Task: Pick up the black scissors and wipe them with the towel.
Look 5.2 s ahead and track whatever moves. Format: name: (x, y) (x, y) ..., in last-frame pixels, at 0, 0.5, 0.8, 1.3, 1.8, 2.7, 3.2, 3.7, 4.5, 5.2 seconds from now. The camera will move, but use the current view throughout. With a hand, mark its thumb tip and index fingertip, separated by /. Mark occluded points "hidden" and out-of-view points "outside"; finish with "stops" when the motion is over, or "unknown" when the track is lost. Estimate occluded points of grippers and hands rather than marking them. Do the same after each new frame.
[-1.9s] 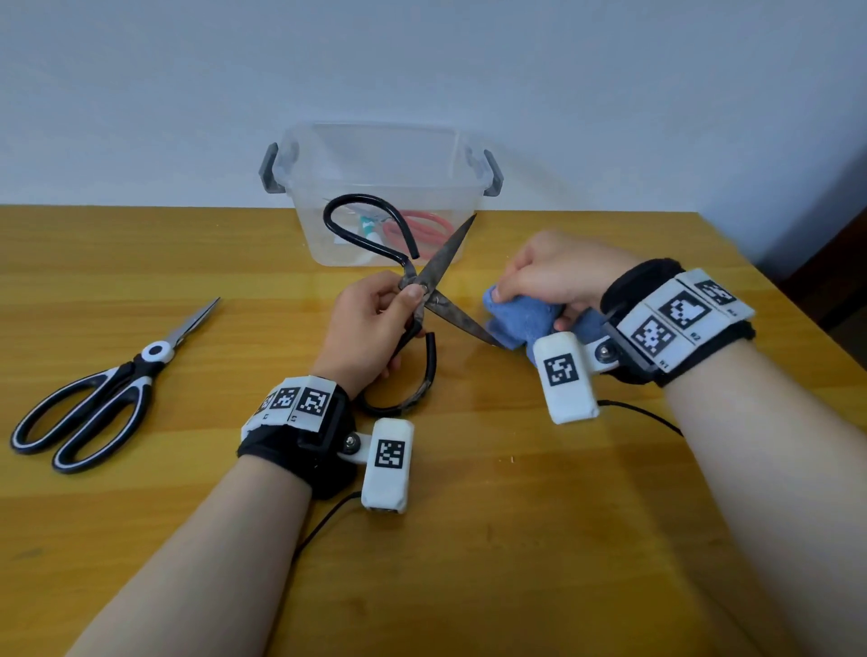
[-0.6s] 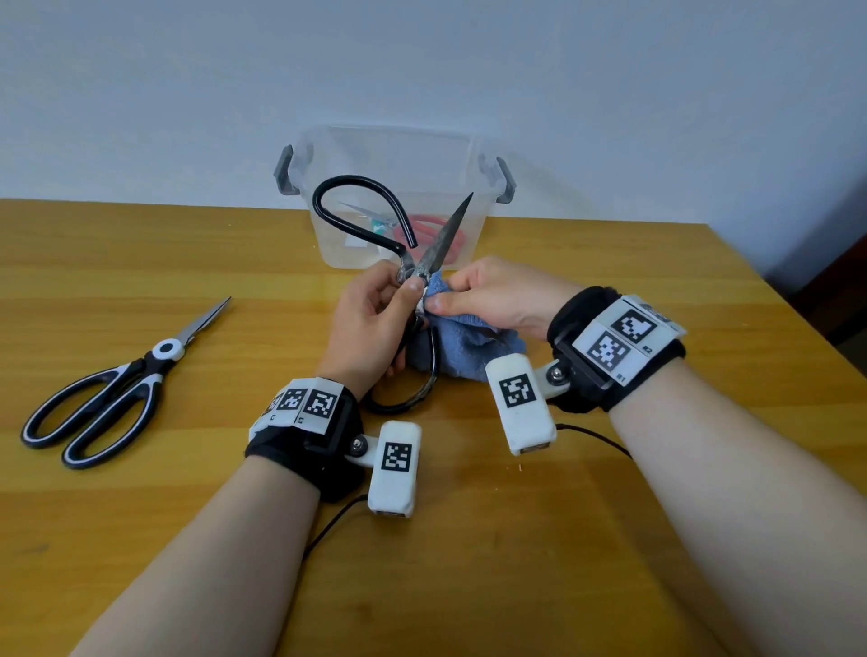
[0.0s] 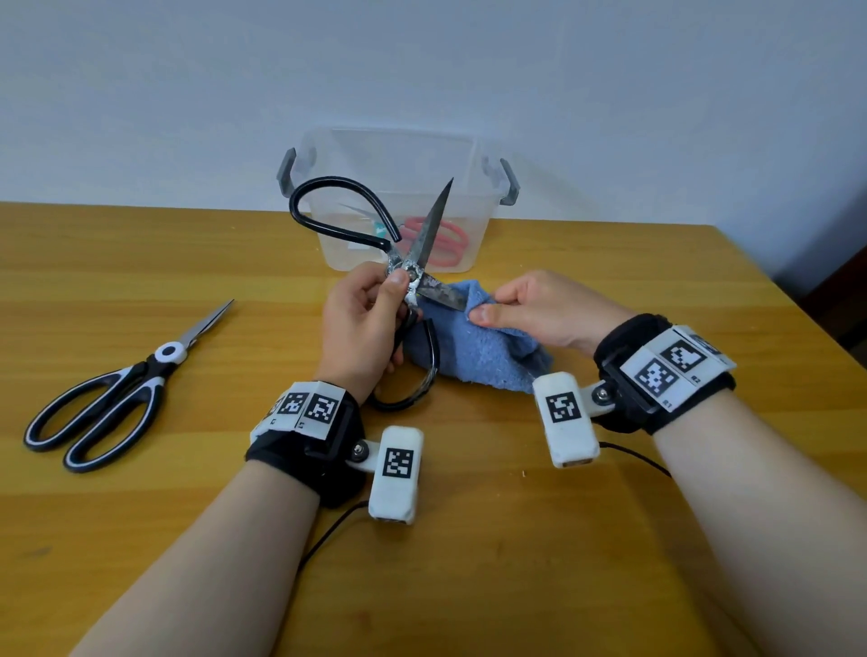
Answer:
black metal scissors: (408, 275) (418, 276) (427, 276) (435, 288) (441, 293) (427, 281) (436, 285) (433, 292) (419, 276) (414, 278)
blue towel: (481, 343) (482, 262) (457, 299) (463, 292) (484, 272) (456, 283) (470, 272) (531, 271) (473, 328) (519, 342)
left hand: (396, 272)/(394, 304) (408, 274)/(403, 306) (420, 286)/(412, 313) (432, 297)/(419, 324) (437, 300)/(420, 326) (427, 298)/(419, 323) (432, 298)/(421, 326) (430, 292)/(419, 319) (411, 280)/(410, 310) (399, 272)/(397, 301)
right hand: (466, 312)/(493, 340) (509, 238)/(491, 265) (445, 295)/(431, 291) (445, 276)/(442, 286) (482, 248)/(465, 264) (431, 282)/(429, 294) (450, 252)/(447, 269) (529, 219)/(524, 249) (437, 300)/(433, 318) (515, 334)/(513, 349)

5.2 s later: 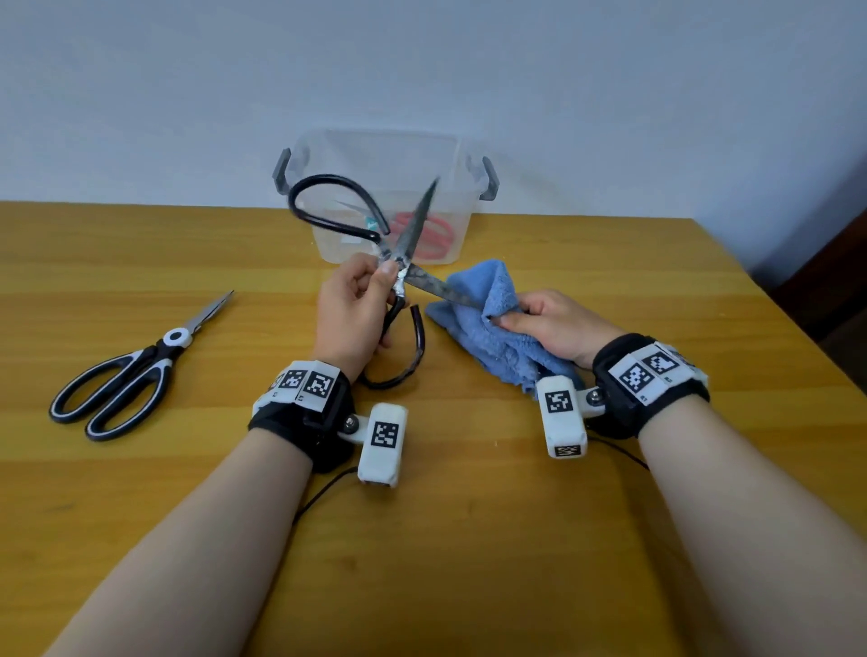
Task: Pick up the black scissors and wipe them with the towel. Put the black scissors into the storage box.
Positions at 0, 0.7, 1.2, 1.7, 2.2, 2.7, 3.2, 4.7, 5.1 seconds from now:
black metal scissors: (398, 267) hidden hidden hidden hidden hidden (409, 19) (487, 104) (487, 104)
blue towel: (496, 325) (533, 305) stops
black-and-white scissors: (161, 354) (161, 354) (161, 354) hidden hidden hidden hidden hidden (442, 365)
left hand: (385, 262)/(383, 288) (438, 217)/(405, 243) (425, 42)/(509, 129) outside outside/(453, 55) (346, 32)/(380, 55) (263, 121)/(286, 132) unknown
right hand: (492, 319)/(490, 332) (554, 213)/(527, 184) (528, 142)/(493, 118) (571, 42)/(550, 0) (507, 12)/(484, 48) (512, 103)/(500, 101) (460, 95)/(452, 99) (466, 318)/(475, 326) (467, 348)/(493, 363)

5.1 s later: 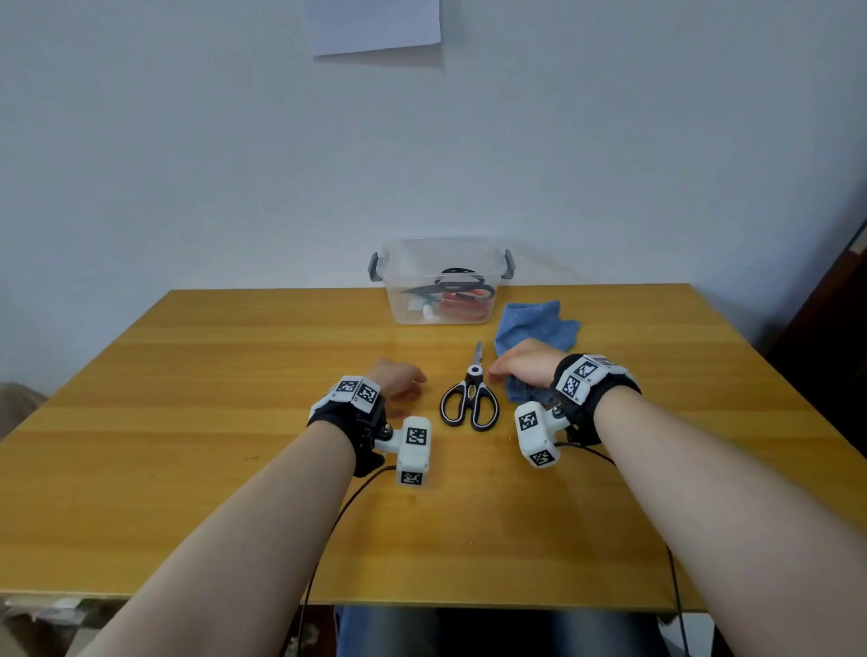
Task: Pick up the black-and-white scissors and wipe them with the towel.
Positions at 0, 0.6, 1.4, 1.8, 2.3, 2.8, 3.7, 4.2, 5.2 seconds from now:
blue towel: (532, 333) (532, 333) (532, 333) (532, 333) (532, 333) (521, 344) (506, 305) (506, 340) (503, 350)
black-and-white scissors: (473, 385) (457, 322) (451, 279) (445, 300) (434, 315) (431, 308) (433, 276) (454, 329) (474, 339)
left hand: (424, 379)/(421, 382) (446, 346)/(454, 335) (435, 313)/(444, 316) (441, 296)/(450, 305) (435, 309)/(443, 316) (434, 302)/(440, 309) (431, 269)/(439, 285) (454, 319)/(459, 332) (478, 340)/(474, 346)
right hand: (490, 374)/(507, 383) (490, 315)/(492, 320) (491, 300)/(480, 305) (487, 324)/(476, 328) (522, 341)/(530, 344) (509, 326)/(519, 333) (522, 265)/(541, 266) (491, 319)/(484, 310) (487, 340)/(485, 331)

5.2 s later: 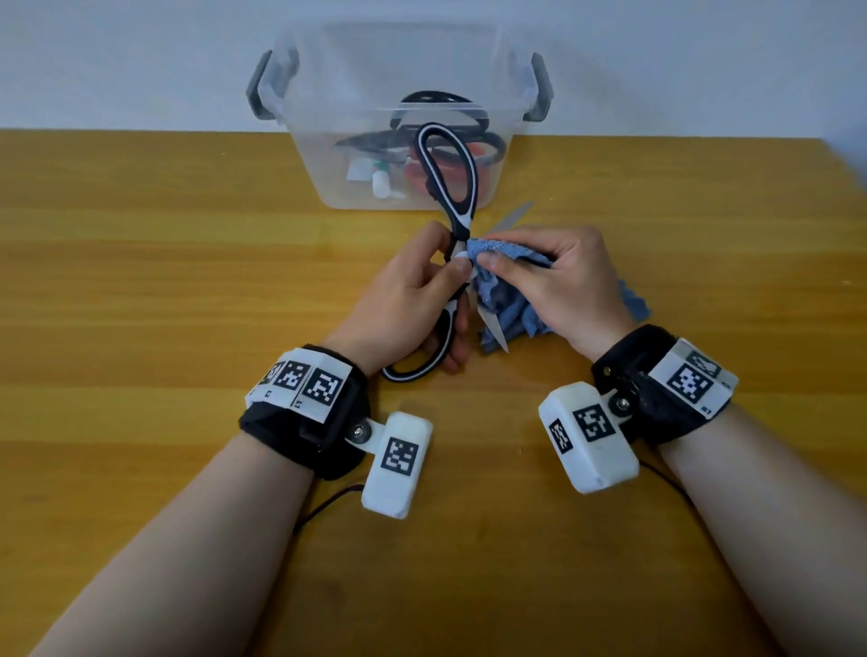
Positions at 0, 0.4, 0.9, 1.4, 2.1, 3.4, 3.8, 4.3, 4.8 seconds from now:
blue towel: (522, 291) (515, 311) (529, 322) (524, 318) (564, 262) (527, 290) (530, 311) (536, 295) (543, 289)
right hand: (486, 254)/(482, 234) (498, 237)/(497, 223) (489, 253)/(486, 235) (488, 247)/(485, 229) (582, 190)/(586, 170) (517, 220)/(521, 200) (490, 245)/(486, 228) (512, 225)/(513, 206) (525, 218)/(527, 200)

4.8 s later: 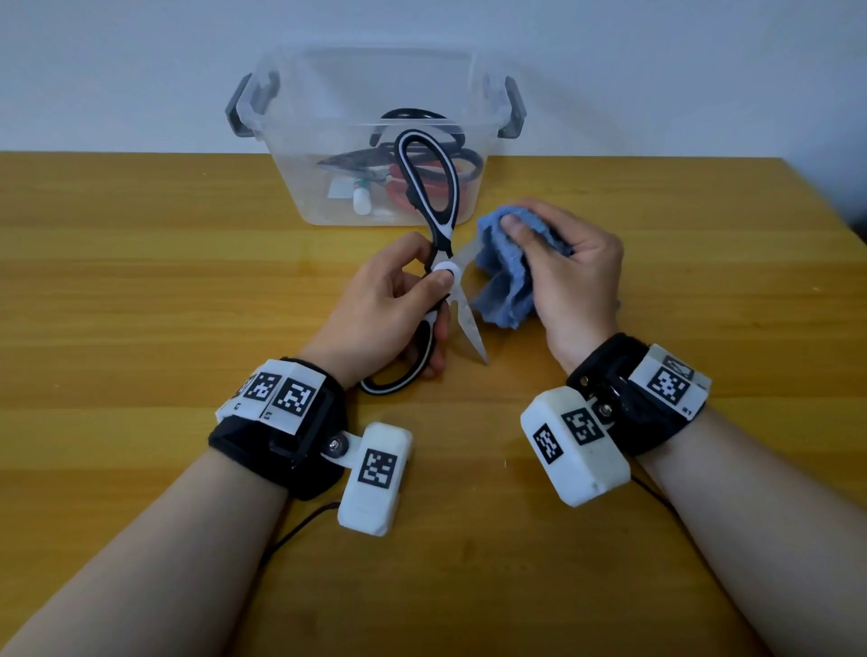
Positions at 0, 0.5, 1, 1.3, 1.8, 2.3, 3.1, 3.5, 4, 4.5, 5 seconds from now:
blue towel: (509, 265) (506, 277) (513, 261) (520, 230) (502, 243) (511, 268) (494, 282) (511, 270) (505, 280) (497, 288) (528, 242)
right hand: (503, 229)/(504, 209) (460, 265)/(457, 247) (520, 214)/(526, 194) (538, 220)/(555, 196) (453, 271)/(446, 247) (507, 229)/(507, 215) (463, 265)/(457, 255) (505, 228)/(508, 213) (484, 243)/(487, 231) (465, 262)/(466, 250) (561, 203)/(578, 204)

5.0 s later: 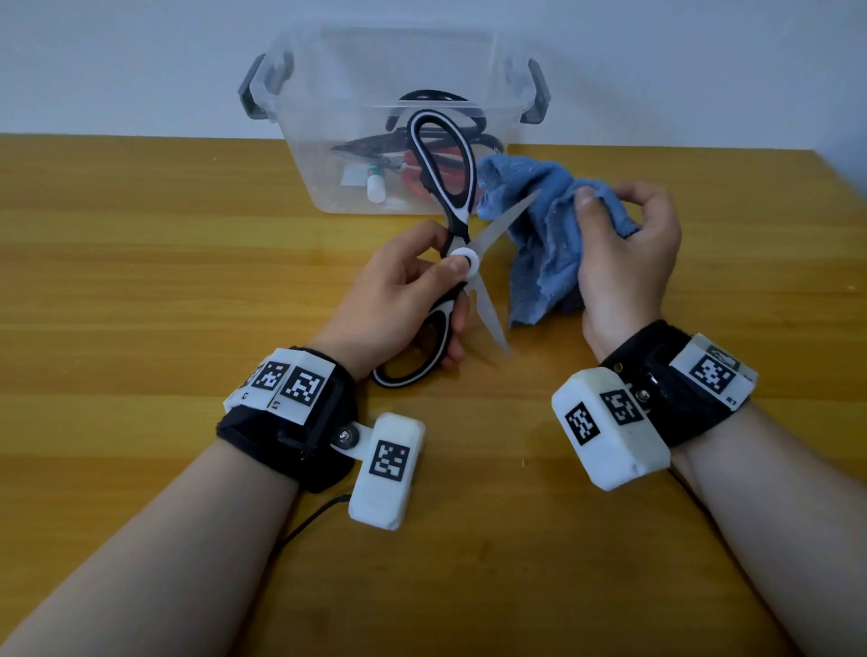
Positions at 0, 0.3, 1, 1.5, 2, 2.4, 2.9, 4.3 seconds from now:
blue towel: (549, 233) (520, 215) (505, 225) (511, 230) (528, 215) (528, 221) (531, 219) (507, 237)
right hand: (585, 192)/(603, 193) (522, 233)/(534, 209) (477, 255)/(470, 238) (496, 238)/(495, 225) (526, 214)/(529, 209) (529, 216)/(530, 212) (526, 216)/(528, 207) (485, 250)/(482, 243)

